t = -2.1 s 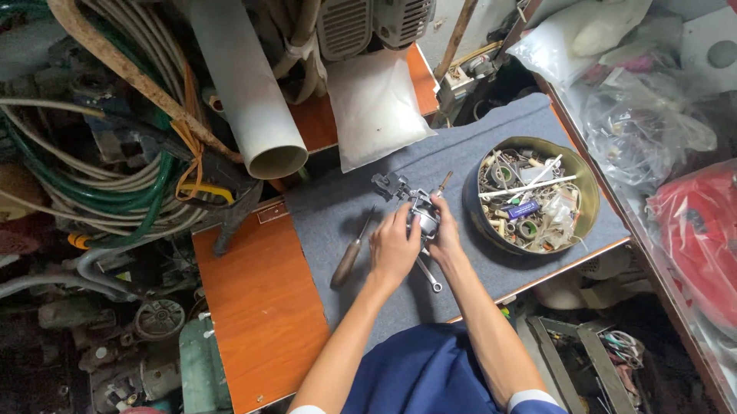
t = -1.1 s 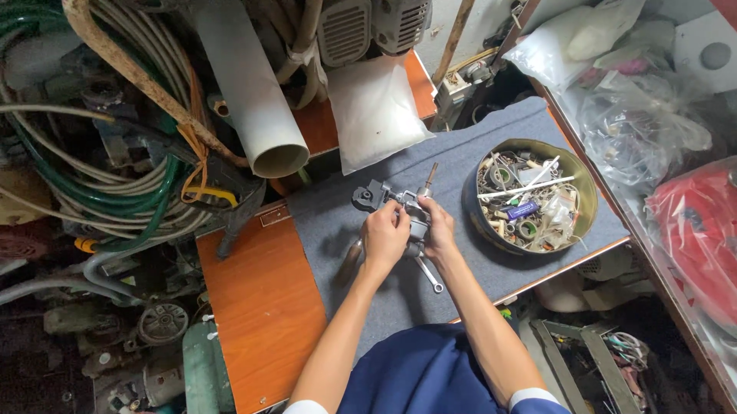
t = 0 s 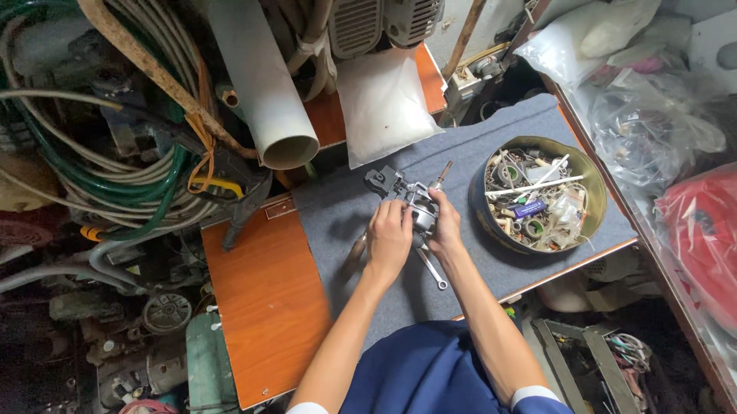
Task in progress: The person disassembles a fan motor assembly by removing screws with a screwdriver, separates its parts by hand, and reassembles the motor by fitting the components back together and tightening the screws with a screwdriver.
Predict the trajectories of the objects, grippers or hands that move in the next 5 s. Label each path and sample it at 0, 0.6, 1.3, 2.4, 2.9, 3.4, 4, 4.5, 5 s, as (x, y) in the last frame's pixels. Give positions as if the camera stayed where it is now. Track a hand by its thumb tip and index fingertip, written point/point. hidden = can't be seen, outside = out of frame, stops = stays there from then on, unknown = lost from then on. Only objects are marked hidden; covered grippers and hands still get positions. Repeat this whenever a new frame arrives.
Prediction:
metal fan motor assembly: (419, 208) (421, 206) (422, 206) (419, 208) (420, 209) (422, 207) (411, 217) (427, 212) (440, 209)
wooden-handled screwdriver: (356, 251) (356, 251) (356, 251) (356, 251) (356, 251) (356, 251) (359, 242) (343, 245) (384, 244)
left hand: (411, 209)/(406, 209) (410, 210)/(406, 210) (412, 212)/(409, 211) (413, 211)/(409, 208) (413, 211)/(410, 208) (411, 214)/(402, 203) (366, 258)/(348, 255) (344, 246)/(340, 246) (384, 247)/(379, 244)
right hand: (433, 190)/(427, 194) (438, 188)/(434, 192) (437, 185)/(429, 189) (434, 189)/(423, 192) (434, 189)/(422, 193) (438, 189)/(424, 192) (429, 193)/(421, 197) (448, 188)/(438, 192) (464, 186)/(455, 189)

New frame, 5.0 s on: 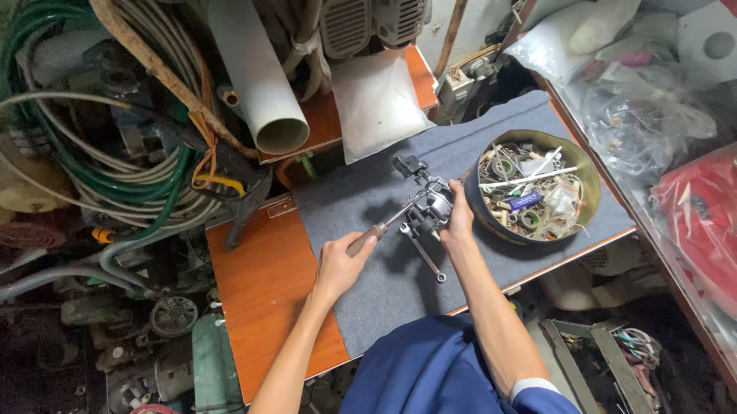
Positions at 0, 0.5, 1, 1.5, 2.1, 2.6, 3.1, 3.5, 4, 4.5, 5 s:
left hand: (373, 239)/(370, 237) (375, 240)/(372, 239) (371, 243)/(375, 230) (364, 238)/(363, 236) (374, 241)/(368, 226) (368, 246)/(365, 229) (369, 248)/(348, 210) (363, 243)/(346, 211) (361, 238)/(357, 220) (353, 234)/(363, 248) (352, 231)/(370, 244)

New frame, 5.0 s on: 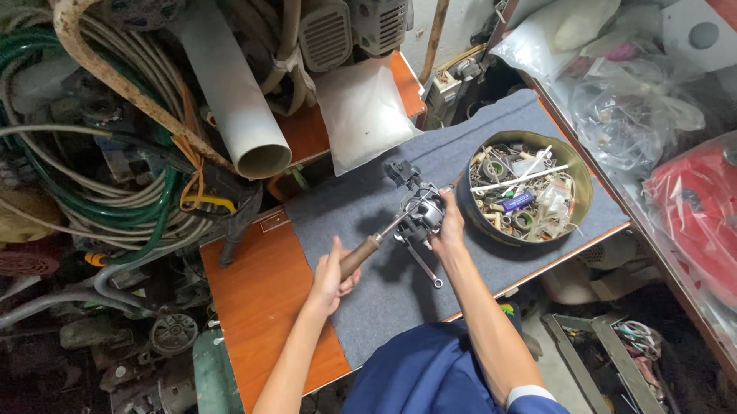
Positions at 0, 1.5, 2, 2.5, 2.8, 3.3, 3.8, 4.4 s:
wooden-handled screwdriver: (368, 246) (360, 244) (361, 246) (359, 235) (357, 232) (366, 234) stops
left hand: (346, 242)/(365, 254) (350, 264)/(346, 239) (360, 251)/(364, 249) (360, 245)/(345, 228) (327, 237)/(346, 231) (361, 253)/(354, 231) (351, 229)/(356, 223) (366, 242)/(363, 225)
right hand: (443, 191)/(434, 192) (432, 188)/(423, 190) (433, 184)/(425, 184) (439, 183)/(429, 184) (440, 179)/(434, 183) (443, 176)/(435, 181) (447, 180)/(433, 182) (445, 172)/(435, 176)

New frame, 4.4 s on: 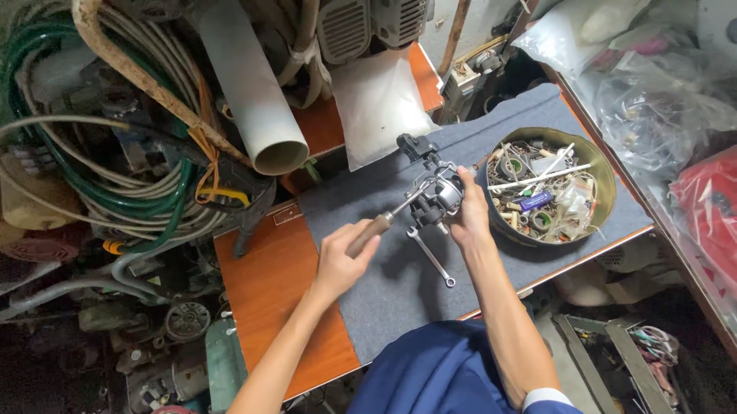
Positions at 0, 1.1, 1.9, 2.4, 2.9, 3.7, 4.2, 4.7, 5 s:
metal fan motor assembly: (439, 194) (447, 189) (453, 189) (454, 190) (450, 196) (447, 193) (441, 197) stops
wooden-handled screwdriver: (375, 228) (384, 220) (389, 217) (391, 222) (386, 224) (386, 225) (383, 232) stops
left hand: (377, 238)/(375, 221) (374, 226)/(386, 230) (363, 224)/(376, 211) (385, 232)/(382, 222) (385, 236)/(378, 219) (382, 238)/(377, 218) (373, 232)/(388, 247) (382, 245)/(375, 222) (370, 226)/(380, 236)
right hand: (461, 168)/(450, 172) (475, 167)/(466, 167) (480, 164)/(473, 164) (481, 162)/(475, 168) (476, 173)/(464, 174) (472, 170)/(459, 171) (467, 172)/(461, 176) (467, 173)/(453, 174) (465, 169)/(455, 171)

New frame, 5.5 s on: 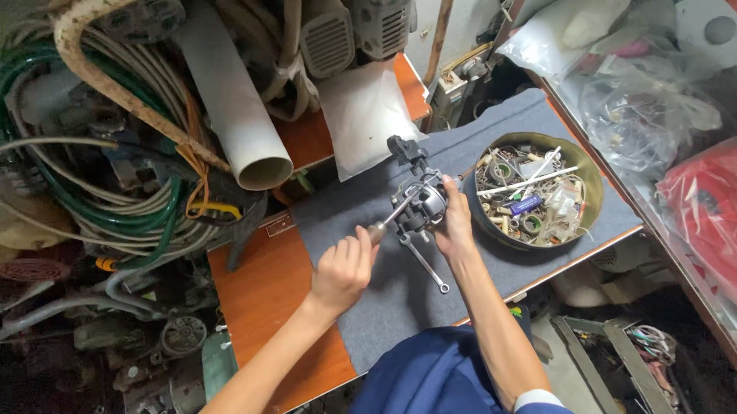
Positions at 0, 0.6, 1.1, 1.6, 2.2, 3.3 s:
left hand: (371, 247)/(359, 228) (352, 233)/(368, 239) (373, 244)/(381, 255) (362, 244)/(364, 223) (364, 242)/(380, 251) (350, 239)/(370, 254)
right hand: (446, 177)/(428, 182) (452, 180)/(435, 182) (443, 177)/(443, 183) (440, 176)/(428, 181) (455, 172)/(456, 179) (455, 172)/(449, 176)

